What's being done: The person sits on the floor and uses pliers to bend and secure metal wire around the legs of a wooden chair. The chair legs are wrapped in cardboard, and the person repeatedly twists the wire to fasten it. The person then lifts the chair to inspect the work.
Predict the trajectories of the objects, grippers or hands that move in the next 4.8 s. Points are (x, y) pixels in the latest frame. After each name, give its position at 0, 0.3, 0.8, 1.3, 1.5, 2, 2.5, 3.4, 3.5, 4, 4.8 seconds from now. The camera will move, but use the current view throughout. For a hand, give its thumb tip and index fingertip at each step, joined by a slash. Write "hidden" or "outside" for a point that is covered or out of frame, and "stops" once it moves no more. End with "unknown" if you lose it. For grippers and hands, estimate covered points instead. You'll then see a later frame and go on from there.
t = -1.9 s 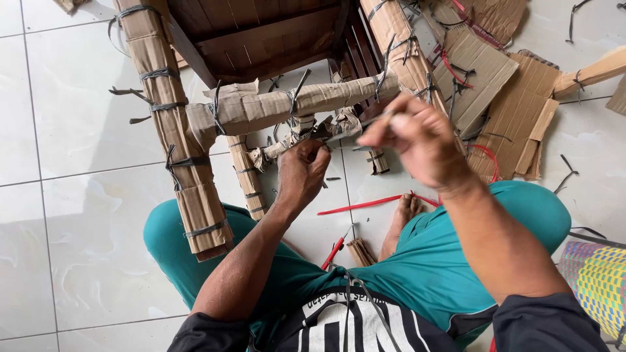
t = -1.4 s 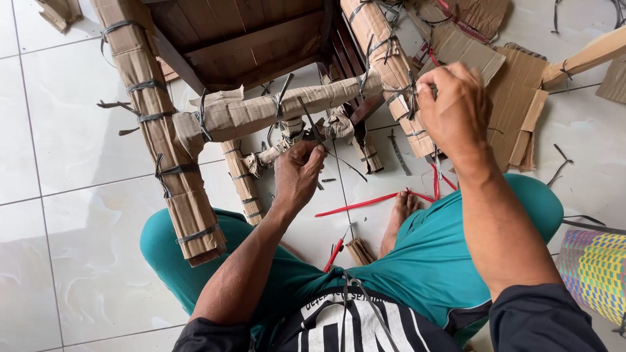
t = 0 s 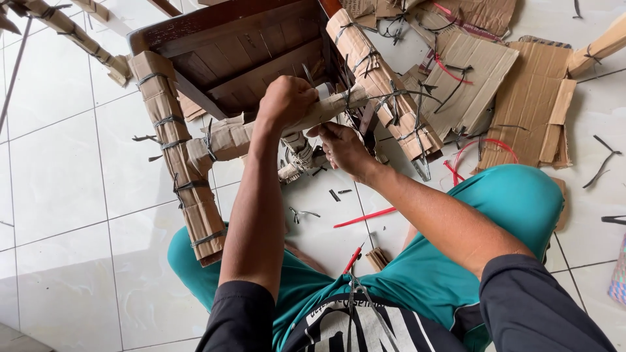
black tie strip: (317, 103) (314, 115) (321, 103) (317, 103) (320, 103) (316, 97) (310, 100) (308, 104) (310, 104) (311, 110) (316, 107)
left hand: (316, 94)/(317, 98) (305, 93)/(306, 96) (319, 104)/(316, 98) (318, 112)/(318, 108) (324, 114)/(317, 107) (316, 103)/(315, 106) (309, 101)/(304, 87) (292, 103)/(297, 92) (299, 102)/(305, 100) (297, 99)/(296, 105) (317, 100)/(308, 106)
right hand: (320, 129)/(312, 137) (320, 143)/(321, 162) (321, 118)/(326, 121) (316, 103)/(321, 106) (315, 101)/(321, 104) (324, 104)/(322, 98) (311, 116)/(313, 97) (314, 101)/(315, 100) (313, 99)/(314, 102) (328, 105)/(323, 107) (319, 110)/(321, 111)

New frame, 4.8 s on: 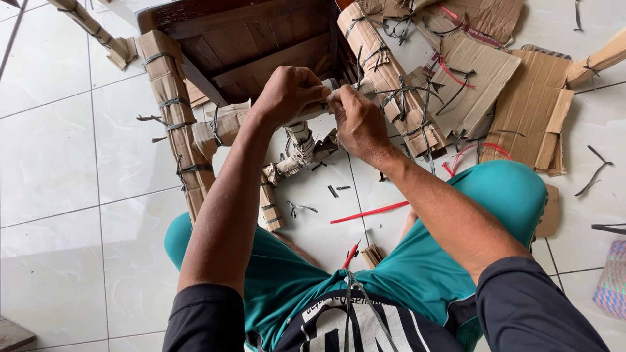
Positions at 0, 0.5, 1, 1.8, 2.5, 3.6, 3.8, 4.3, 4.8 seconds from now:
left hand: (329, 92)/(321, 97) (327, 100)/(326, 97) (318, 95)/(319, 88) (308, 101)/(310, 72) (317, 99)/(318, 95) (303, 90)/(304, 84) (297, 84)/(297, 73) (340, 199)/(343, 194) (327, 203)/(327, 190)
right hand: (332, 101)/(334, 103) (344, 83)/(334, 80) (331, 97)/(333, 80) (324, 96)/(320, 89) (323, 90)/(324, 94) (321, 114)/(331, 123) (380, 71)/(382, 75) (368, 221)/(362, 228) (433, 200)/(432, 205)

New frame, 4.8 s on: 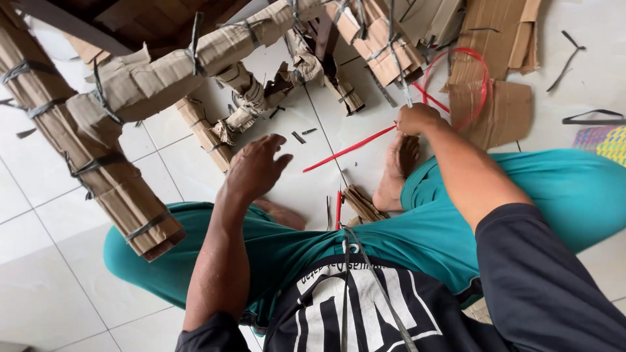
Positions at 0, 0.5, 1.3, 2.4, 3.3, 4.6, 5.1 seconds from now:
black tie strip: hidden hidden hidden (335, 111) (267, 98) (255, 114) (261, 114)
left hand: (286, 159)/(284, 143) (221, 144)/(216, 149) (184, 131)/(159, 123) (290, 135)/(280, 121) (282, 120)/(287, 114) (269, 114)/(269, 111) (271, 114)/(273, 112)
right hand: (403, 125)/(402, 130) (374, 112)/(373, 100) (392, 45)/(400, 17) (339, 127)/(335, 125) (283, 97)/(278, 75) (261, 99)/(261, 99) (267, 96)/(271, 104)

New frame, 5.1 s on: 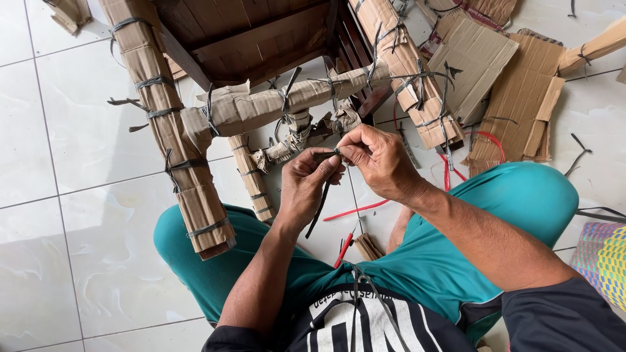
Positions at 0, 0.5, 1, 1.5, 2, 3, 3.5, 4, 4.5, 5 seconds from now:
black tie strip: (332, 154) (330, 153) (337, 156) (330, 161) (335, 157) (348, 136) (347, 161) (325, 157) (324, 156) (333, 154)
knotted black tie scrap: hidden hidden hidden hidden hidden (328, 165) (336, 194) stops
left hand: (340, 156)/(339, 155) (326, 157)/(328, 150) (331, 155)/(334, 153) (328, 154)/(331, 148) (330, 158)/(333, 153) (332, 170)/(335, 167) (347, 164)/(347, 166) (321, 146)/(316, 149) (322, 149)/(319, 143) (340, 159)/(331, 160)
right hand: (343, 142)/(343, 148) (340, 149)/(339, 150) (342, 150)/(348, 158) (343, 147)/(341, 152) (337, 155)/(343, 158) (367, 121)/(363, 119) (357, 124)/(355, 119) (329, 166)/(329, 167) (331, 163)/(328, 164) (338, 149)/(336, 147)

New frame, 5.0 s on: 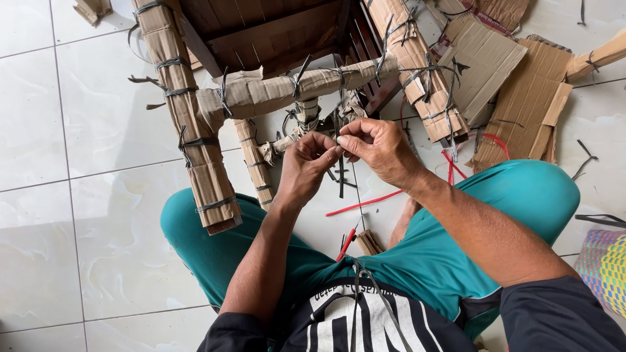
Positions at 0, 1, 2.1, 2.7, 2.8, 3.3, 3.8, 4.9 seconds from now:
black tie strip: (338, 143) (342, 142) (327, 136) (316, 142) (307, 144) (277, 75) (266, 81) (267, 100)
left hand: (345, 149)/(336, 149) (336, 141)/(338, 144) (324, 133)/(318, 123) (306, 126)/(317, 128) (291, 123)/(301, 126) (263, 118)/(254, 112) (270, 114)/(275, 117) (263, 118)/(265, 118)
right hand: (344, 138)/(342, 136) (345, 136)/(340, 137) (340, 140)/(329, 136) (323, 145)/(324, 157) (317, 152)/(318, 164) (294, 71)/(295, 76) (260, 76)/(268, 84) (272, 110)/(273, 113)

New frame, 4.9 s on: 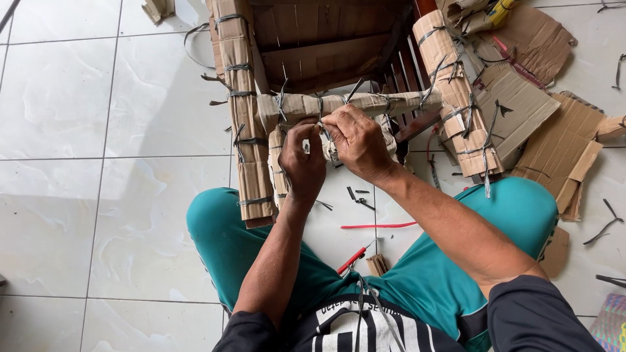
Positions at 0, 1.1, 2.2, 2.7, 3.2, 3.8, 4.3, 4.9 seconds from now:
left hand: (313, 128)/(315, 128) (320, 118)/(324, 123) (323, 116)/(299, 112) (323, 119)/(301, 118) (316, 127)/(298, 125) (318, 132)/(300, 128) (309, 126)/(302, 119) (311, 120)/(315, 121)
right hand: (323, 121)/(324, 124) (324, 124)/(323, 126) (329, 119)/(328, 116) (331, 117)/(333, 114) (322, 123)/(321, 119) (331, 119)/(331, 117) (322, 120)/(320, 117) (330, 119)/(326, 125)

